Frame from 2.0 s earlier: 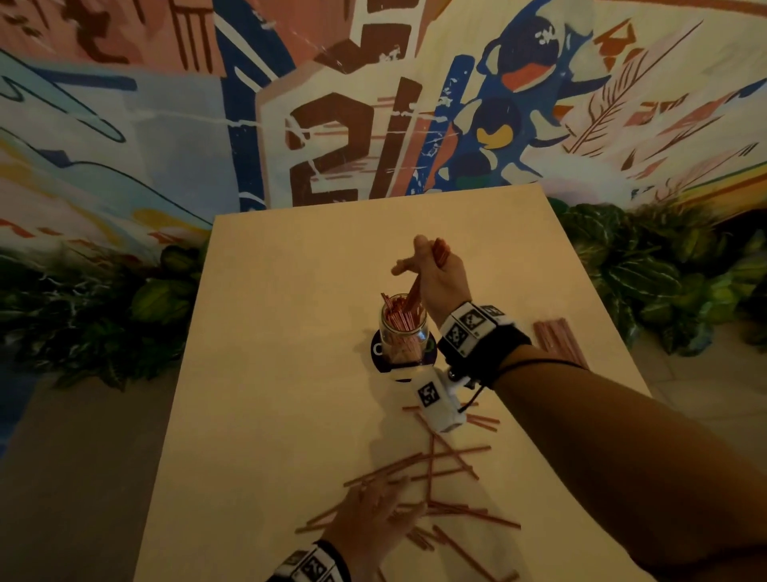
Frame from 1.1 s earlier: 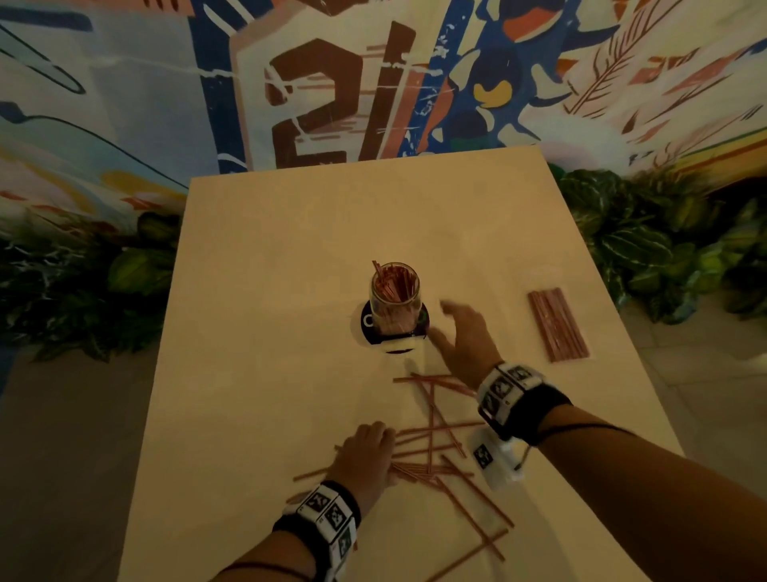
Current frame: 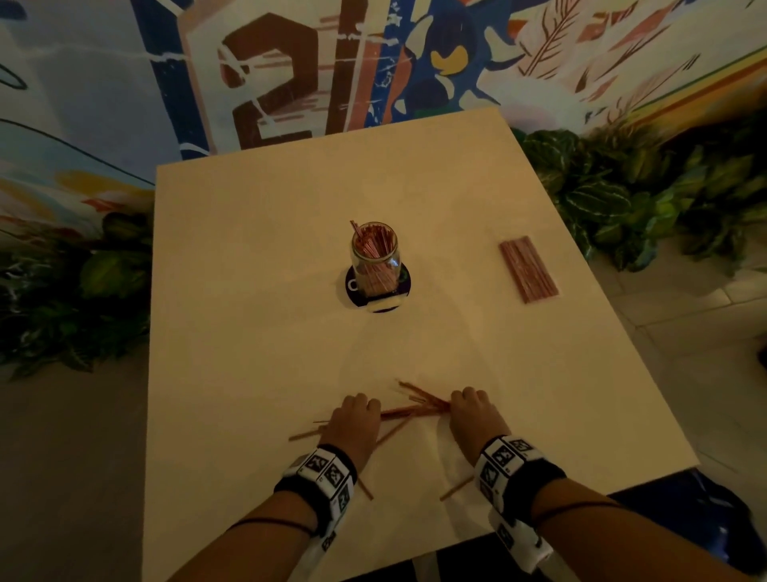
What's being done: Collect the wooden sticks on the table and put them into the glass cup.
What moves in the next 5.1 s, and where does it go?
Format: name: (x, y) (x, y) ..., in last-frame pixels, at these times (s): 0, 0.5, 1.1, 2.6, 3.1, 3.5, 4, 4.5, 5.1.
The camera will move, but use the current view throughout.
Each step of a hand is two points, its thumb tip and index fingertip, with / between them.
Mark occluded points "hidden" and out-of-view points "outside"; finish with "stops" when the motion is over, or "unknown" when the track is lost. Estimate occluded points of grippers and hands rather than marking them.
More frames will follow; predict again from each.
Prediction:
bunch of thin red wooden sticks: (405, 412) (398, 388) (392, 416) (374, 392) (360, 399) (373, 427) (373, 423) (362, 415) (358, 410)
left hand: (356, 420)/(372, 398) (349, 402)/(356, 383) (347, 403)/(336, 404) (322, 396)/(334, 402) (294, 387)/(298, 395) (338, 427)/(347, 406) (327, 417)/(319, 423) (321, 441)/(313, 435) (320, 442)/(312, 443)
right hand: (462, 408)/(455, 401) (457, 374)/(451, 362) (481, 473)/(468, 454) (453, 390)/(457, 386) (433, 416)/(417, 400) (418, 434)/(410, 426) (420, 436)/(413, 422) (392, 410)/(386, 392) (393, 409)/(395, 398)

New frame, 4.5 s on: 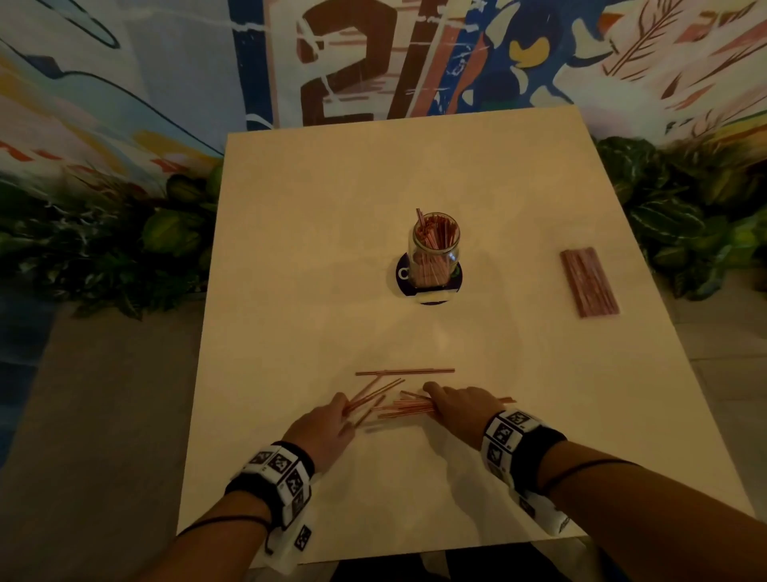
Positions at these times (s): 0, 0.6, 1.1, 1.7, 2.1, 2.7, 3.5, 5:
bunch of thin red wooden sticks: (398, 403) (394, 397) (366, 368) (365, 367) (406, 339) (420, 326) (437, 300) (449, 301)
left hand: (356, 421)/(348, 414) (354, 422)/(345, 421) (317, 388)/(323, 398) (328, 380)/(333, 398) (369, 352)/(371, 369) (399, 324)/(412, 315) (400, 326)/(435, 328) (394, 311)/(440, 321)
right hand: (430, 403)/(424, 384) (430, 403)/(432, 392) (409, 367)/(407, 361) (401, 372)/(407, 369) (425, 353)/(416, 351) (396, 327)/(404, 348) (412, 314)/(411, 319) (417, 269)/(418, 281)

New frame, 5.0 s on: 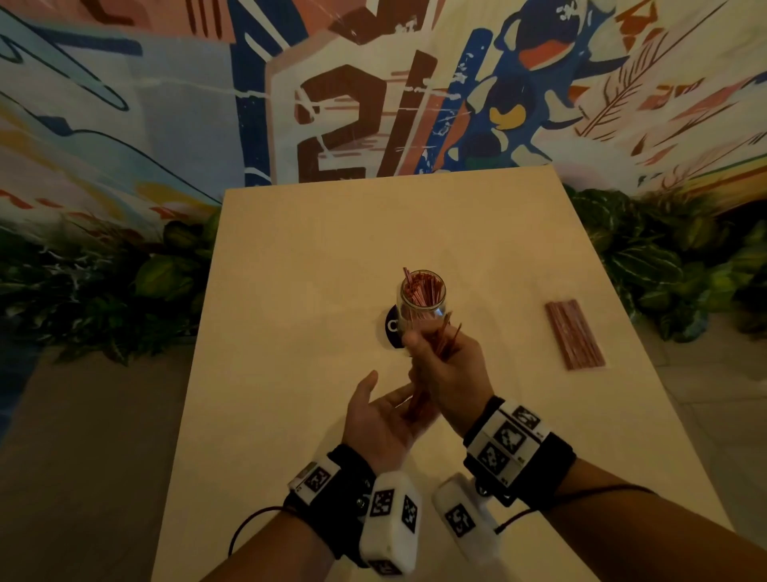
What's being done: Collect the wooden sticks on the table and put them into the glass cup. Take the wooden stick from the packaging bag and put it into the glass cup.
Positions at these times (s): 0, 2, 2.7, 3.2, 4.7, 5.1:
bunch of thin red wooden sticks: (434, 366) hidden (420, 292) hidden hidden hidden

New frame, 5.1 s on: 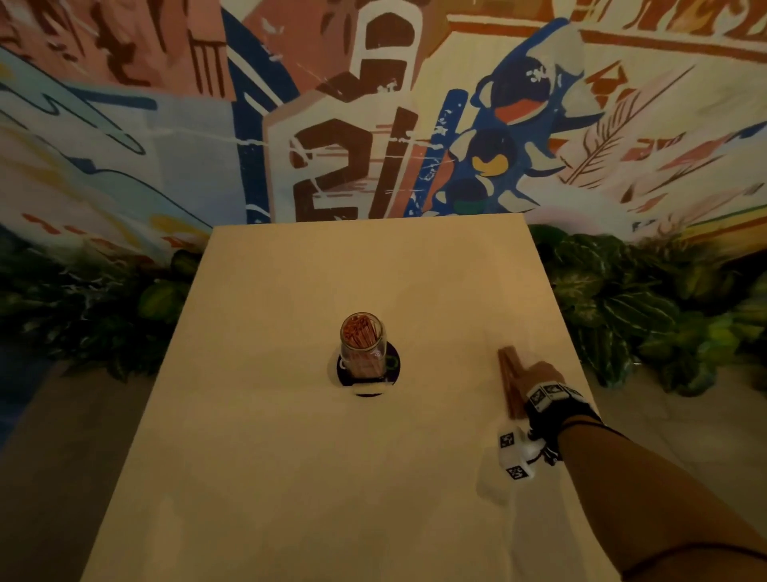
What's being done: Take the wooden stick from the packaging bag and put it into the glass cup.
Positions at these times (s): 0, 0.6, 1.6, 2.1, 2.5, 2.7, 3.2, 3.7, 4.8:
pack of red wooden sticks: hidden hidden (321, 481) (341, 476) (331, 460) (324, 458) (288, 400) (310, 376) (337, 459)
clear plastic packaging bag: hidden hidden (335, 458) (349, 457) (340, 452) (332, 450) (303, 401) (310, 369) (338, 462)

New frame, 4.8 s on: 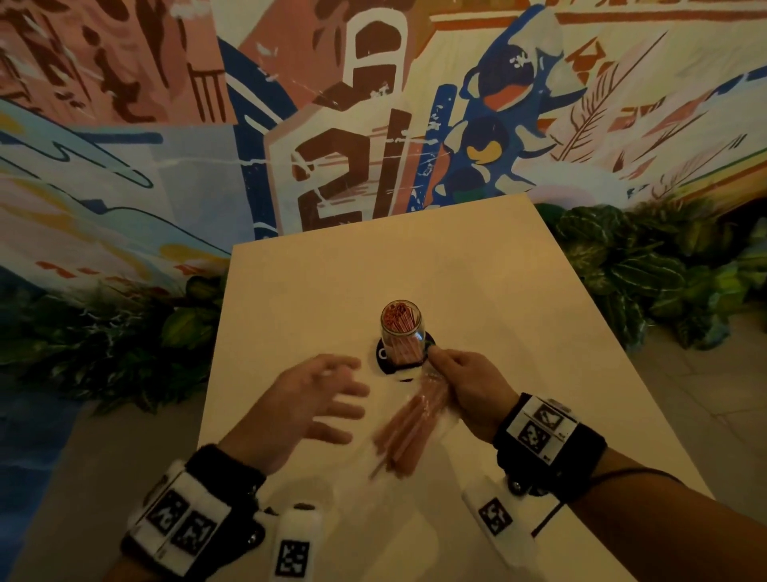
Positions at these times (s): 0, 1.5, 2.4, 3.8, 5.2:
pack of red wooden sticks: (410, 428) (408, 458) (467, 354) (460, 433) (404, 414)
clear plastic packaging bag: (407, 434) (394, 505) (390, 475) (430, 454) (430, 454)
left hand: (353, 371)/(363, 366) (421, 472)/(428, 484) (394, 450)/(405, 467) (347, 440)/(366, 446) (388, 412)/(418, 406)
right hand: (429, 346)/(415, 371) (399, 408)/(392, 436) (476, 298)/(472, 316) (436, 391)/(439, 402) (376, 391)/(384, 403)

